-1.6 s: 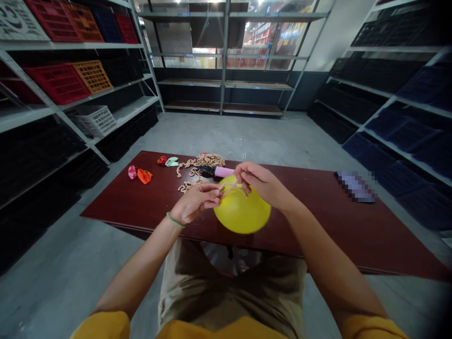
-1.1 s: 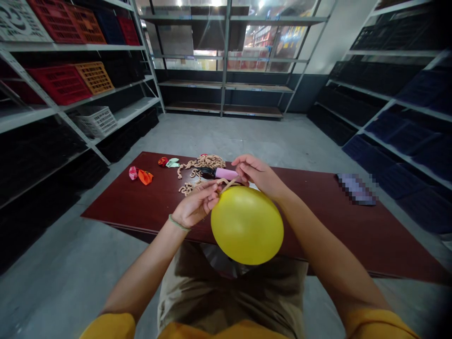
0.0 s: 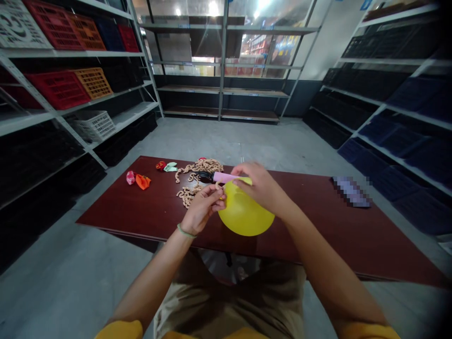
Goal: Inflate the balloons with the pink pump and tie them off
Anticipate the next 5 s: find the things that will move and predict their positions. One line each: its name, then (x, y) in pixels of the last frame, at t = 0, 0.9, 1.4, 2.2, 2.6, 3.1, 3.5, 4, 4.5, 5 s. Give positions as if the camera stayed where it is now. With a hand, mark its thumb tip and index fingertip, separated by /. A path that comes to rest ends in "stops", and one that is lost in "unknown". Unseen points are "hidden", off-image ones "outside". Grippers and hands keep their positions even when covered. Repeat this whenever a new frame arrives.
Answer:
yellow balloon: (246, 209) (246, 216) (242, 194) (237, 184) (239, 191) (237, 197) (235, 202) (233, 195) (246, 167) (260, 165)
short beige string: (223, 185) (224, 192) (229, 198) (224, 192) (226, 194) (228, 199) (229, 197) (228, 197) (229, 188) (247, 194)
left hand: (224, 191)/(222, 191) (223, 194)/(218, 194) (228, 194)/(220, 195) (230, 194)/(223, 195) (228, 192)/(224, 193) (232, 195)/(226, 196) (229, 192)/(221, 193) (224, 188)/(217, 191) (224, 184)/(219, 186) (245, 190)/(240, 190)
right hand: (236, 179)/(231, 176) (240, 195)/(236, 197) (245, 195)/(239, 192) (233, 196)/(233, 200) (240, 187)/(236, 189) (231, 196)/(235, 198) (238, 195)/(238, 198) (242, 199)/(240, 202) (260, 193)/(284, 173) (272, 181)/(277, 169)

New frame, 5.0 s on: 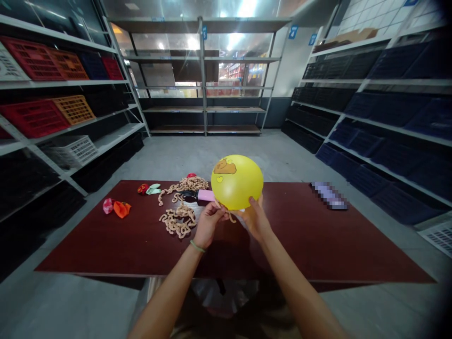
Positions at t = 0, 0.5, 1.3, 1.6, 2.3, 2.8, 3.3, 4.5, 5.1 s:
yellow balloon: (237, 182) (240, 159) hidden hidden hidden hidden hidden hidden hidden
orange balloon: (121, 209) (121, 209) (113, 206) (115, 210) (133, 204) (197, 207) (202, 203) (173, 209) (167, 207)
pink hand pump: (205, 196) (205, 196) (205, 196) (205, 196) (205, 196) (205, 196) (205, 196) (201, 195) (216, 219)
short beige string: (228, 213) (235, 178) hidden hidden hidden hidden hidden hidden hidden
left hand: (226, 209)/(222, 209) (192, 196)/(193, 190) (120, 210)/(123, 209) (109, 217)/(113, 214) (122, 212)/(129, 207) (191, 208)/(193, 207) (192, 200)/(194, 202) (178, 206)/(179, 201) (173, 202)/(173, 197)
right hand: (250, 197)/(254, 185) (246, 167)/(263, 166) (153, 204)/(151, 202) (130, 209)/(126, 206) (138, 203)/(145, 201) (207, 205)/(205, 188) (215, 211)/(213, 211) (210, 204)/(206, 190) (228, 231)/(218, 210)

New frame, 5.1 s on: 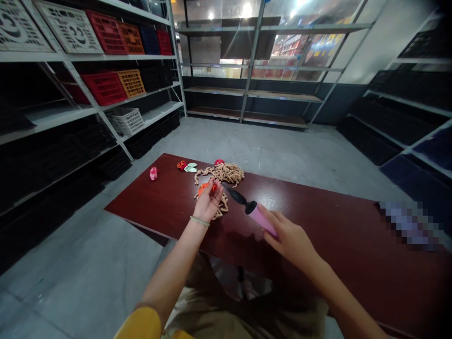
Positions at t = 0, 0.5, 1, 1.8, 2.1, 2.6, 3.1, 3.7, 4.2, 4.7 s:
orange balloon: (207, 187) (215, 188) (216, 195) (190, 166) (210, 176) (195, 173) (199, 164) (210, 177) (204, 176) (187, 165)
pink hand pump: (255, 212) (258, 223) (246, 219) (253, 226) (243, 219) (249, 231) (244, 230) (242, 227) (246, 227) (254, 239)
left hand: (212, 183)/(213, 179) (223, 184)/(223, 182) (224, 187)/(229, 192) (204, 172)/(210, 179) (224, 184)/(227, 191) (206, 178)/(211, 184) (206, 173)/(211, 181) (218, 185)/(223, 193) (220, 188)/(224, 196) (196, 173)/(202, 180)
right hand: (266, 228)/(260, 204) (269, 239)/(261, 215) (254, 235)/(254, 212) (266, 246)/(266, 223) (250, 237)/(254, 216) (260, 251)/(261, 233) (253, 253)/(256, 233) (251, 249)/(254, 230) (254, 247)/(257, 231) (265, 260)/(265, 240)

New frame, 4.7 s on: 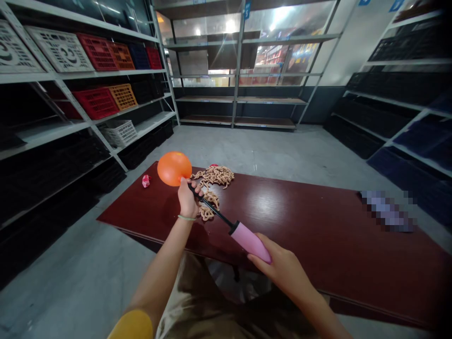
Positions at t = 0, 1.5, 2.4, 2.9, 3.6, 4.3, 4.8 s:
orange balloon: (174, 169) (164, 173) (178, 178) (174, 172) (188, 175) (190, 178) (180, 178)
pink hand pump: (241, 234) (243, 239) (244, 238) (242, 243) (235, 236) (230, 230) (236, 233)
left hand: (184, 176)/(190, 182) (190, 181)/(195, 188) (192, 183)/(199, 190) (190, 182)/(196, 188) (195, 185)/(200, 192) (204, 188)/(209, 195) (198, 185)/(205, 192)
right hand: (254, 254)/(254, 235) (256, 260)/(255, 239) (255, 257)/(257, 239) (254, 265)/(255, 244) (247, 258)/(247, 237) (241, 249)/(241, 234) (247, 250)/(248, 235)

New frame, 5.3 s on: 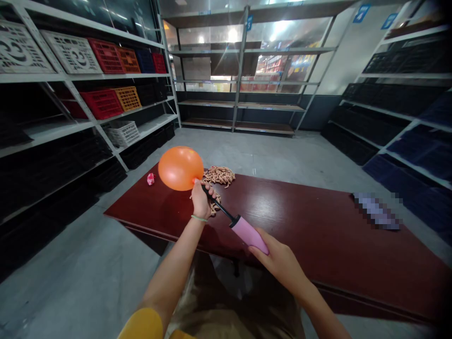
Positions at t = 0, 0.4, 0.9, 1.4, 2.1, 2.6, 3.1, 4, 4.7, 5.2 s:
orange balloon: (181, 169) (188, 172) (156, 157) (175, 167) (183, 167) (192, 163) (272, 202) (260, 240) (246, 266) (194, 252)
pink hand pump: (241, 227) (230, 217) (233, 212) (216, 180) (216, 183) (221, 188) stops
left hand: (198, 177)/(204, 184) (205, 186)/(211, 193) (184, 178)/(188, 184) (187, 191)/(190, 195) (188, 191)/(192, 197) (203, 192)/(206, 200) (237, 212)/(233, 223) (226, 199)/(230, 193) (225, 199)/(228, 202) (179, 209)/(180, 214)
right hand: (253, 246)/(252, 230) (238, 233)/(240, 219) (248, 231)/(249, 215) (237, 192)/(235, 181) (235, 194)/(234, 182) (232, 195)/(229, 176) (240, 215)/(234, 202) (245, 203)/(243, 210) (227, 211)/(222, 218) (213, 194)/(214, 195)

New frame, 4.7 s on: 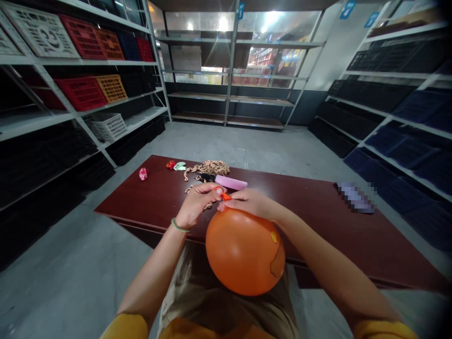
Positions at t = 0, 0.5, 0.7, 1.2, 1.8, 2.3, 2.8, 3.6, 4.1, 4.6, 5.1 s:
orange balloon: (245, 250) (194, 242) (192, 247) (232, 228) (251, 216) (252, 212) (250, 211) (242, 209) (240, 203) (236, 203) (234, 203)
short beige string: hidden (211, 190) (208, 190) (219, 178) (240, 179) (240, 180) (232, 186) (242, 186) (238, 189) (231, 187) (229, 187)
left hand: (223, 190)/(225, 193) (177, 201)/(178, 207) (180, 201)/(180, 207) (215, 189)/(216, 194) (238, 180)/(240, 183) (237, 180)/(235, 185) (236, 178)/(235, 180) (237, 178)/(240, 180) (232, 180)/(236, 181) (229, 183)/(230, 184) (226, 179)/(225, 182)
right hand: (225, 202)/(220, 208) (209, 187)/(210, 188) (208, 188)/(210, 189) (224, 171)/(221, 173) (242, 176)/(240, 181) (248, 180)/(245, 178) (229, 192)/(236, 191) (249, 188)/(253, 194) (248, 192)/(248, 194) (240, 192)/(237, 189) (236, 192)/(234, 193)

